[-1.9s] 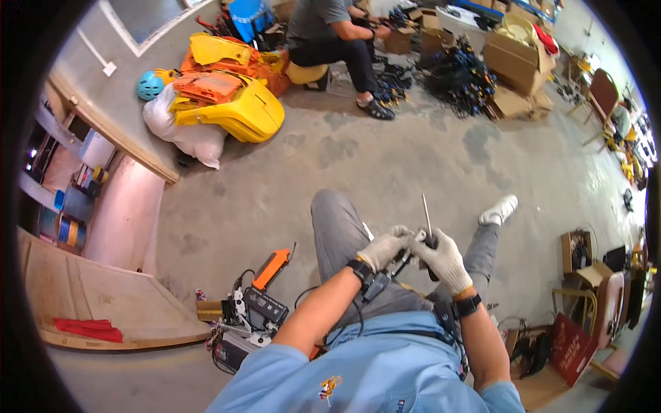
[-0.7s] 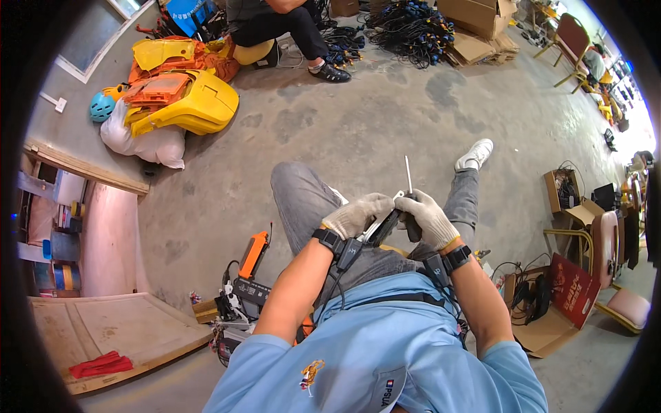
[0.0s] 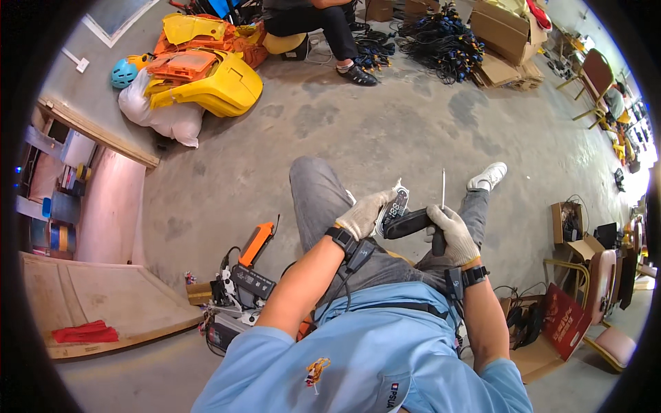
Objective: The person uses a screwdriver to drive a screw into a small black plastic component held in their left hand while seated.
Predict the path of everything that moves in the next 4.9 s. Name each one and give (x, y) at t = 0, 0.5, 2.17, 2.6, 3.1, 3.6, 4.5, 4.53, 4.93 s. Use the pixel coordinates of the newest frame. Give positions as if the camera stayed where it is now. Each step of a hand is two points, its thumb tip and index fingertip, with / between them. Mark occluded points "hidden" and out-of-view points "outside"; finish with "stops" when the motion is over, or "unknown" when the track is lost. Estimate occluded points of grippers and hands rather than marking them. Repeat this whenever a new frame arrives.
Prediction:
black-handled screwdriver: (441, 215) (471, 220) hidden hidden hidden hidden hidden hidden hidden
white-framed display module: (393, 210) (395, 205) (400, 178) (397, 180) (394, 183) (393, 189) (386, 192) (387, 192) (389, 196)
black oval plastic cover: (408, 223) (444, 215) (440, 205) (439, 214) (436, 212) (431, 214) (432, 219) stops
left hand: (394, 191)/(405, 199) (406, 205)/(406, 204) (409, 181)/(409, 180) (408, 181)/(407, 180) (405, 181)/(406, 184) (404, 189)/(405, 191) (402, 193)/(402, 199) stops
right hand: (432, 207)/(426, 211) (468, 203)/(461, 211) (459, 208)/(462, 217) (457, 208)/(461, 219) (456, 207)/(460, 216) (454, 210)/(458, 218) (450, 216)/(452, 227) stops

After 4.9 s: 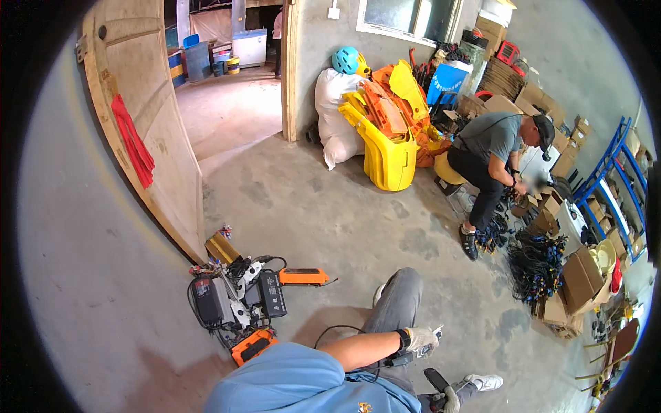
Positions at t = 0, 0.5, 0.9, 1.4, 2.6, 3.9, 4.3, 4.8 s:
left hand: (437, 347)/(434, 348) (438, 344)/(435, 347) (438, 344)/(435, 348) (435, 348)/(433, 350) (434, 319)/(439, 329) (441, 305)/(445, 329) (442, 327)/(443, 333) (444, 336)/(439, 345)

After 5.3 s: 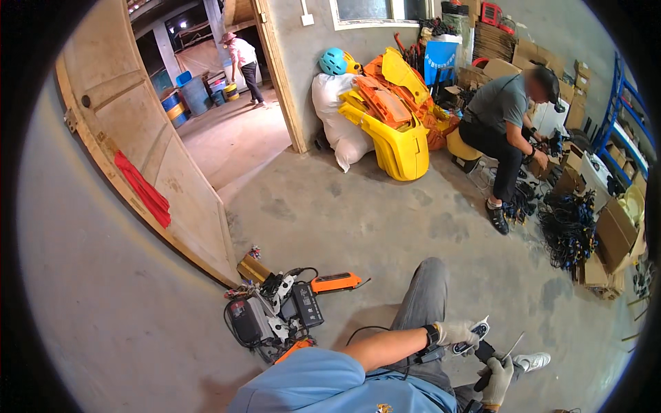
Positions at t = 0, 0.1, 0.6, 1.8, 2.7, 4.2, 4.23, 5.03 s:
black-handled screwdriver: (500, 363) (498, 361) (493, 355) (486, 355) (502, 365) (486, 358) (487, 357) (515, 369)
white-framed display module: (471, 338) (471, 338) (469, 343) (463, 349) (482, 351) (463, 350) (463, 350) (472, 323)
black oval plastic cover: (486, 353) (485, 351) (485, 348) (476, 349) (491, 341) (474, 340) (474, 339) (508, 353)
left hand: (481, 338)/(479, 341) (477, 345)/(477, 343) (481, 345)/(478, 350) (483, 351)/(473, 359) (467, 359)/(474, 351) (477, 348)/(463, 349) (477, 348)/(463, 349) (478, 323)/(479, 323)
right hand: (493, 359)/(495, 354) (493, 356)/(493, 352) (489, 346)/(484, 348) (487, 342)/(478, 348) (506, 350)/(499, 352) (484, 345)/(477, 351) (484, 345)/(477, 350) (515, 356)/(520, 353)

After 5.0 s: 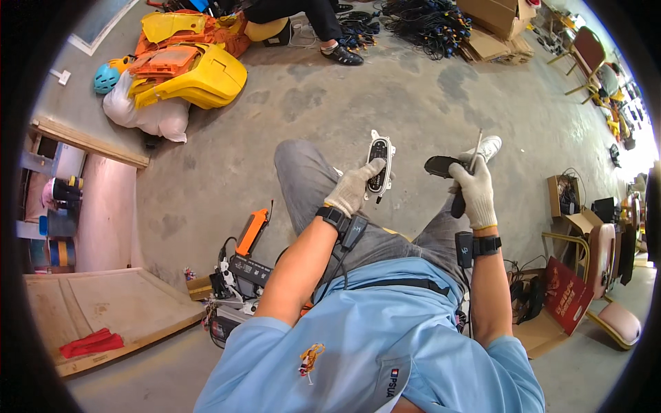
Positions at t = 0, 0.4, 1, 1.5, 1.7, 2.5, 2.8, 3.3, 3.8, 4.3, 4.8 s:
black-handled screwdriver: (468, 177) (475, 170) (466, 180) (462, 175) (461, 175) (448, 178) (455, 177) (439, 175) (436, 175) (439, 180) (429, 181)
white-framed display module: (379, 165) (378, 158) (394, 171) (405, 173) (407, 179) (394, 184) (397, 187) (396, 188) (396, 187) (397, 183) (397, 181)
black oval plastic cover: (445, 166) (435, 166) (427, 188) (423, 190) (423, 190) (407, 189) (417, 188) (402, 192) (398, 192) (398, 186) (398, 183)
left hand: (383, 161)/(388, 159) (383, 161)/(387, 155) (398, 162)/(403, 164) (407, 171)/(415, 168) (408, 169)/(415, 174) (388, 179)/(398, 169) (391, 159)/(412, 183) (387, 161)/(409, 188) (405, 190)/(413, 190) (403, 193)/(409, 182) (402, 192)/(408, 180)
right hand: (455, 165)/(459, 157) (460, 167)/(460, 155) (447, 173)/(442, 165) (446, 171)/(441, 165) (443, 170)/(439, 167) (429, 168)/(426, 166) (439, 171)/(434, 167) (422, 171)/(418, 167) (419, 172)/(417, 165) (424, 168)/(423, 166) (411, 170)/(408, 170)

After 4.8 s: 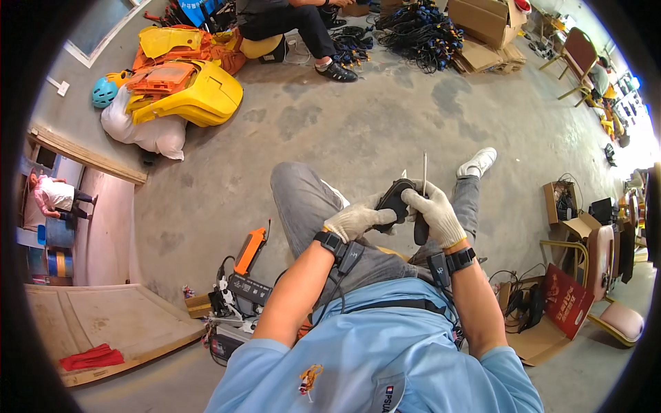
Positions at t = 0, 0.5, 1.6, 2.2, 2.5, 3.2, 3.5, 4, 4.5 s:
black-handled screwdriver: (423, 201) (428, 201) (416, 196) (421, 202) (419, 197) (424, 196) (421, 198) (413, 200) (401, 215)
white-framed display module: (391, 203) (397, 206) (386, 207) (389, 212) (389, 210) (392, 209) (390, 209) (383, 206) (368, 188)
black oval plastic cover: (393, 205) (398, 208) (387, 209) (393, 214) (392, 213) (394, 211) (392, 210) (384, 208) (370, 189)
left hand: (397, 214)/(403, 201) (399, 219)/(407, 209) (400, 209)/(405, 202) (407, 210)/(411, 210) (404, 212)/(407, 211) (406, 216)/(409, 210) (405, 212)/(407, 210) (396, 205)/(398, 196) (372, 181)/(377, 176)
right hand: (405, 192)/(402, 191) (410, 193)/(408, 195) (398, 196)/(397, 195) (406, 192)/(400, 196) (403, 190)/(400, 195) (407, 190)/(406, 195) (403, 191)/(401, 196) (395, 189)/(389, 191) (382, 208)/(387, 208)

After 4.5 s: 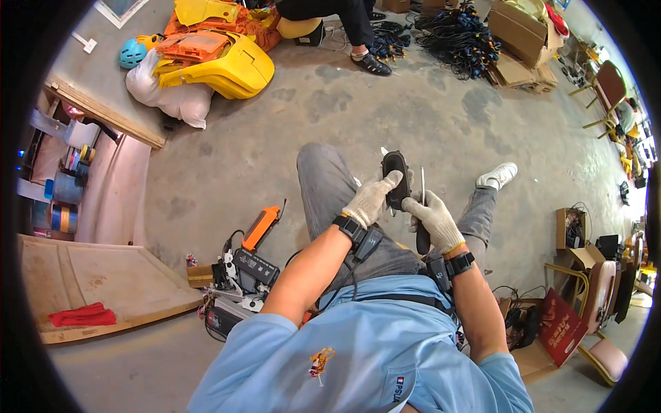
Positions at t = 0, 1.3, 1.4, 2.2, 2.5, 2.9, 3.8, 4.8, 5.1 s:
black-handled screwdriver: (422, 211) (450, 194) (450, 195) (427, 231) (427, 230) (433, 213) (442, 215) (442, 221) (442, 221)
white-framed display module: (393, 180) (376, 183) (377, 184) (384, 199) (382, 201) (379, 197) (385, 191) stops
black oval plastic cover: (396, 181) (378, 184) (379, 185) (385, 200) (383, 202) (381, 198) (386, 193) stops
left hand: (399, 173)/(404, 169) (388, 173)/(385, 163) (389, 174)/(386, 165) (401, 197)/(393, 191) (399, 203)/(392, 193) (397, 194)/(392, 183) (400, 190)/(397, 171) stops
right hand: (406, 201)/(409, 203) (447, 187)/(444, 187) (445, 192)/(443, 192) (423, 227)/(422, 230) (423, 227)/(421, 230) (433, 211)/(429, 213) (456, 224)/(445, 218) (456, 229)/(445, 224) (456, 230)/(445, 223)

